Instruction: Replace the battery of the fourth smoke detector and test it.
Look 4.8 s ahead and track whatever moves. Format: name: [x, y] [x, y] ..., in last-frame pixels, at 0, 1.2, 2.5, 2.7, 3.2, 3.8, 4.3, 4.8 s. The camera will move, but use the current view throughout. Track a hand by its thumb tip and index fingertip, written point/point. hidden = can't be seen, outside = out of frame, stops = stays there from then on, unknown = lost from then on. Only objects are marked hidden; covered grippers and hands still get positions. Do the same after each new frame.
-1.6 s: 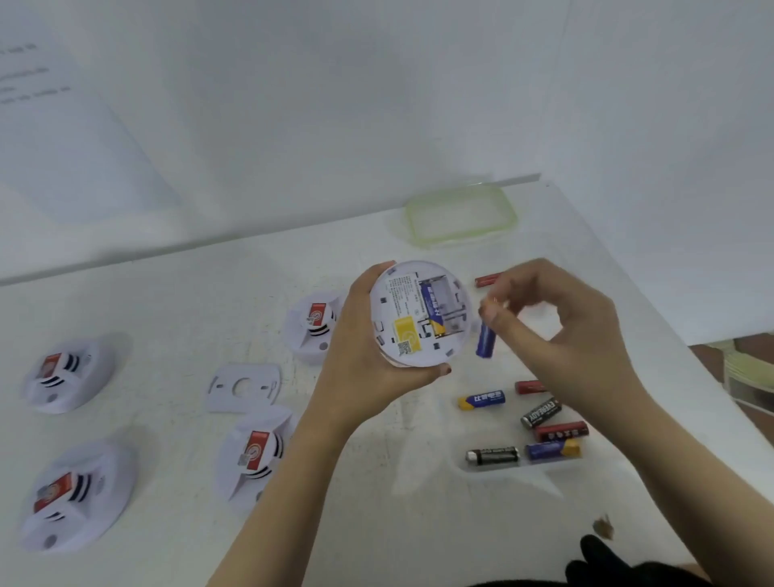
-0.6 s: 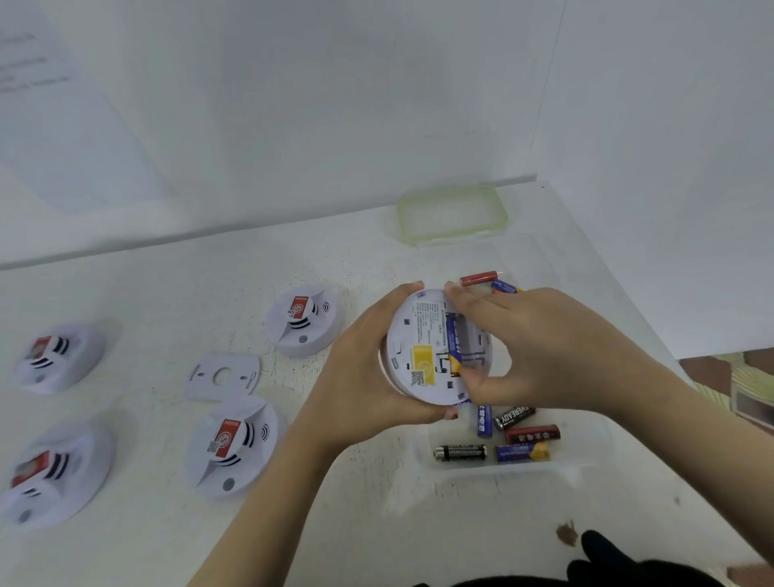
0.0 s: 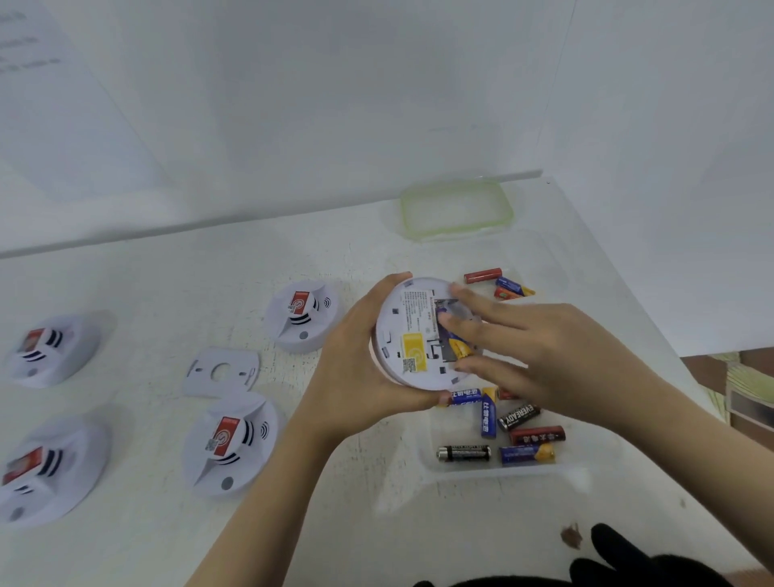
white round smoke detector: [426, 334] [402, 272] [420, 281] [417, 281] [397, 300] [403, 293] [393, 294] [389, 297]
blue and yellow battery: [453, 335] [464, 439] stops
red battery: [483, 276] [478, 280] [450, 273] [445, 272] [421, 289] [426, 284] [414, 268] [420, 277]
blue and yellow battery: [514, 287] hidden hidden hidden [515, 289] [468, 240] [411, 284] [406, 287]
left hand: [448, 396]/[417, 287] [434, 314]/[381, 236] [455, 324]/[401, 228] [448, 326]/[395, 235] [430, 336]/[378, 258] [433, 330]/[381, 252] [426, 333]/[372, 256] [425, 339]/[354, 248]
right hand: [459, 358]/[440, 322] [478, 279]/[474, 279] [457, 256]/[431, 230] [461, 264]/[439, 231] [500, 280]/[495, 280] [457, 233]/[455, 243] [422, 306]/[407, 288] [424, 309]/[398, 229]

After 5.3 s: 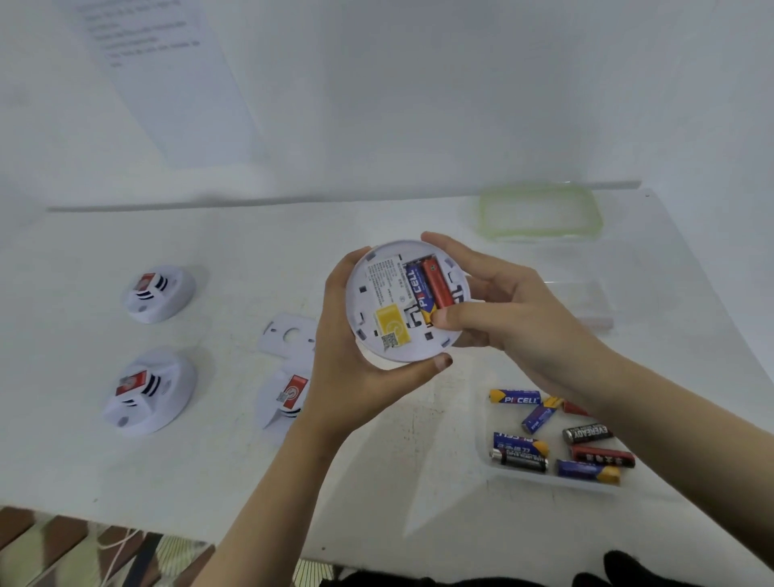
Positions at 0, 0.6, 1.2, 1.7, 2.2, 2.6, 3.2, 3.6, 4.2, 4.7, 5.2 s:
white round smoke detector: [408, 301] [192, 312] [135, 301] [152, 294] [169, 289] [184, 290] [171, 288] [159, 279] [162, 268] [182, 272] [189, 271]
white mounting plate: [291, 336] [291, 336] [243, 294] [133, 293] [158, 287] [166, 286] [154, 282] [149, 274] [168, 263] hidden hidden
red battery: [438, 283] [222, 298] [163, 291] hidden hidden hidden hidden hidden hidden hidden hidden
blue and yellow battery: [422, 293] [206, 303] [149, 295] hidden hidden hidden hidden hidden hidden hidden hidden
left hand: [442, 349]/[377, 253] [222, 359]/[175, 271] [150, 348]/[134, 265] [164, 345]/[141, 255] [179, 341]/[159, 254] [184, 345]/[175, 252] [186, 343]/[180, 247] [176, 338]/[163, 236] [197, 313]/[141, 213] [186, 321]/[178, 242] [191, 314]/[179, 236]
right hand: [432, 318]/[416, 238] [267, 267]/[247, 276] [236, 311]/[267, 293] [138, 317]/[135, 262] [154, 311]/[162, 258] [160, 312]/[162, 256] [141, 319]/[141, 243] [126, 303]/[138, 237] [123, 297]/[156, 229] [186, 267]/[199, 219] [177, 304]/[201, 226]

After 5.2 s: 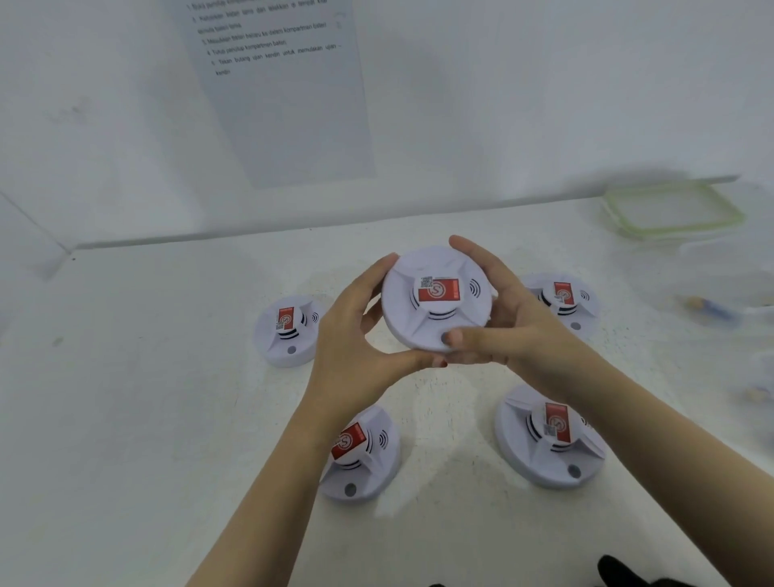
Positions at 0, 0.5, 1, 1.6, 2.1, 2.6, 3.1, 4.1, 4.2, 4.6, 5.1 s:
white round smoke detector: [437, 299] [437, 299] [432, 300] [426, 303] [421, 309] [423, 314] [422, 316] [423, 312] [422, 313] [423, 312] [421, 302]
left hand: [446, 348]/[395, 260] [444, 349]/[392, 259] [441, 350]/[388, 263] [435, 351]/[386, 268] [430, 361]/[392, 275] [427, 362]/[394, 279] [427, 363]/[394, 283] [429, 359]/[397, 281] [427, 360]/[395, 280] [425, 360]/[397, 283] [426, 347]/[400, 277]
right hand: [450, 339]/[447, 245] [447, 346]/[445, 246] [445, 346]/[441, 249] [433, 351]/[434, 252] [441, 326]/[434, 260] [445, 334]/[433, 267] [446, 334]/[433, 269] [442, 329]/[432, 265] [441, 327]/[431, 265] [444, 322]/[434, 271] [440, 312]/[434, 268]

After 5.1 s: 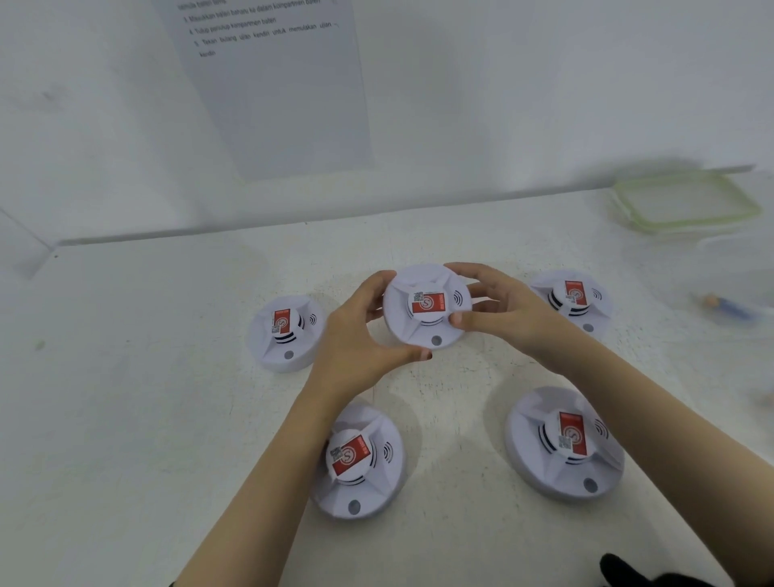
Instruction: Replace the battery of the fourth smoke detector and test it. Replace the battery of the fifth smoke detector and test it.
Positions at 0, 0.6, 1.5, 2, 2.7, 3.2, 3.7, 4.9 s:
white round smoke detector: [427, 306] [429, 321] stops
white round smoke detector: [287, 333] [287, 333] [392, 286] [412, 309] [407, 329] [406, 332] [401, 344] [486, 307]
white mounting plate: hidden hidden [408, 279] [417, 300] [412, 322] [413, 327] [403, 309] hidden
left hand: [432, 354]/[404, 279] [426, 356]/[409, 297] [407, 299]/[372, 251] [436, 377]/[398, 259] [421, 385]/[398, 282] [417, 385]/[401, 288] [414, 394]/[396, 313] [512, 364]/[442, 261]
right hand: [447, 316]/[440, 268] [443, 317]/[433, 286] [423, 305]/[412, 232] [425, 339]/[405, 269] [418, 362]/[383, 285] [419, 358]/[399, 300] [409, 353]/[381, 292] [514, 297]/[495, 268]

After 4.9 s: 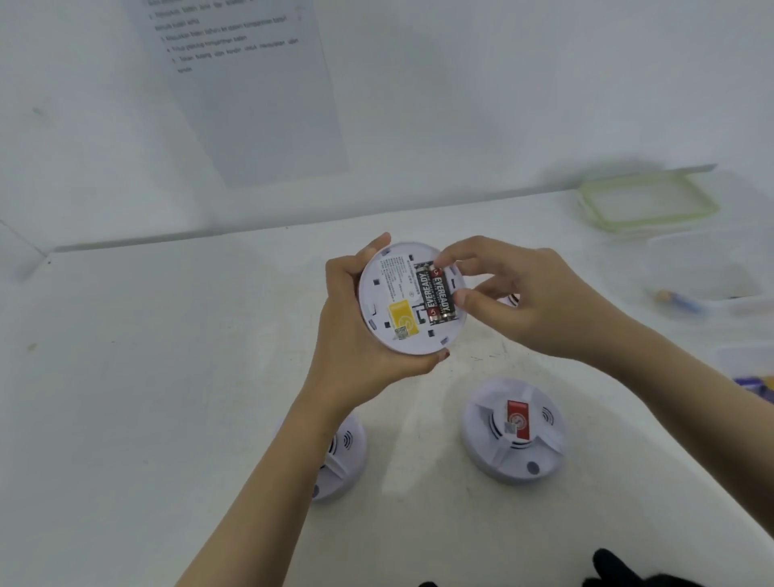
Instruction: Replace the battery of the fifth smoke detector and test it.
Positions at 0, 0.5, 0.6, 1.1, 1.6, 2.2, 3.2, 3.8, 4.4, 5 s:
white round smoke detector: [412, 298] [549, 302] [568, 298] [692, 285] [759, 297] outside [705, 284] [698, 269] [697, 264] [744, 275]
black Eveready battery: [443, 292] [611, 289] [646, 282] outside outside stops
black Eveready battery: [428, 295] [554, 299] [573, 295] [683, 285] [743, 296] [745, 302] outside outside stops
blue and yellow battery: [681, 301] [681, 301] [681, 301] [681, 301] [681, 301] [681, 301] [681, 301] [675, 297] [708, 267] [766, 251]
left hand: [450, 352]/[385, 258] [578, 358]/[528, 250] [593, 356]/[550, 248] [716, 347]/[679, 238] outside/[739, 238] outside/[764, 245] [751, 335]/[674, 237] [756, 327]/[658, 229] [738, 306]/[665, 223] outside/[715, 235]
right hand: [454, 290]/[434, 264] [566, 302]/[588, 269] [591, 296]/[616, 266] outside outside outside/[773, 293] outside [689, 288]/[701, 281] [720, 255]/[718, 271] outside

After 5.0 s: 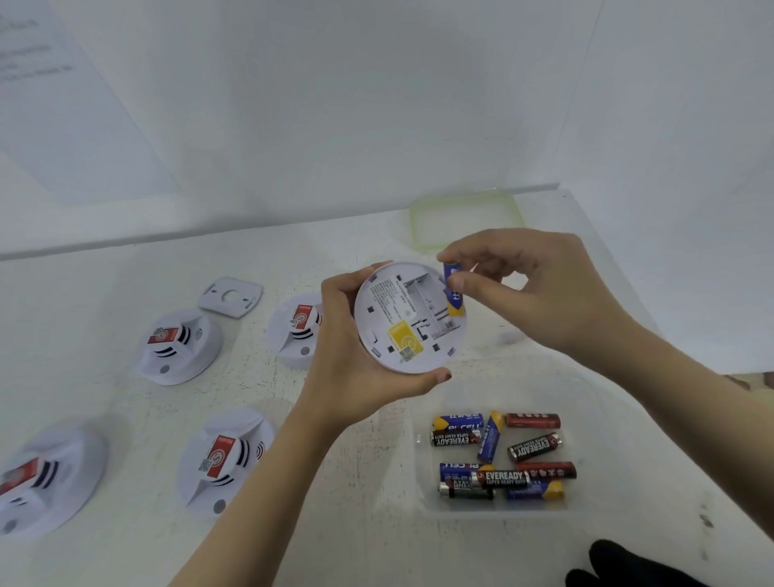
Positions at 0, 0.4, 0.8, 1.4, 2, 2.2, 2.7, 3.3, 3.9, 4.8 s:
white round smoke detector: [410, 317] [407, 314] [408, 316] [411, 319] [406, 322] [386, 311] [386, 320] [392, 319] [365, 338] [156, 372]
blue and yellow battery: [453, 289] [459, 279] [470, 258] [439, 304] [436, 308] [415, 295] [414, 305] [417, 306] [386, 308] [181, 350]
red battery: [521, 334] [521, 334] [521, 334] [521, 334] [521, 334] [521, 334] [513, 316] [457, 256] [379, 334] [149, 366]
left hand: [443, 371]/[382, 276] [441, 370]/[383, 268] [438, 373]/[381, 271] [444, 385]/[385, 277] [450, 357]/[374, 271] [427, 365]/[356, 269] [420, 371]/[358, 278] [426, 370]/[365, 263] [401, 388]/[336, 282] [211, 437]/[143, 310]
right hand: [452, 277]/[442, 260] [459, 258]/[438, 252] [469, 263]/[450, 228] [440, 292]/[424, 265] [446, 297]/[417, 277] [470, 268]/[447, 229] [498, 302]/[489, 292] [454, 256]/[449, 258] [393, 346]/[392, 341] [161, 384]/[149, 302]

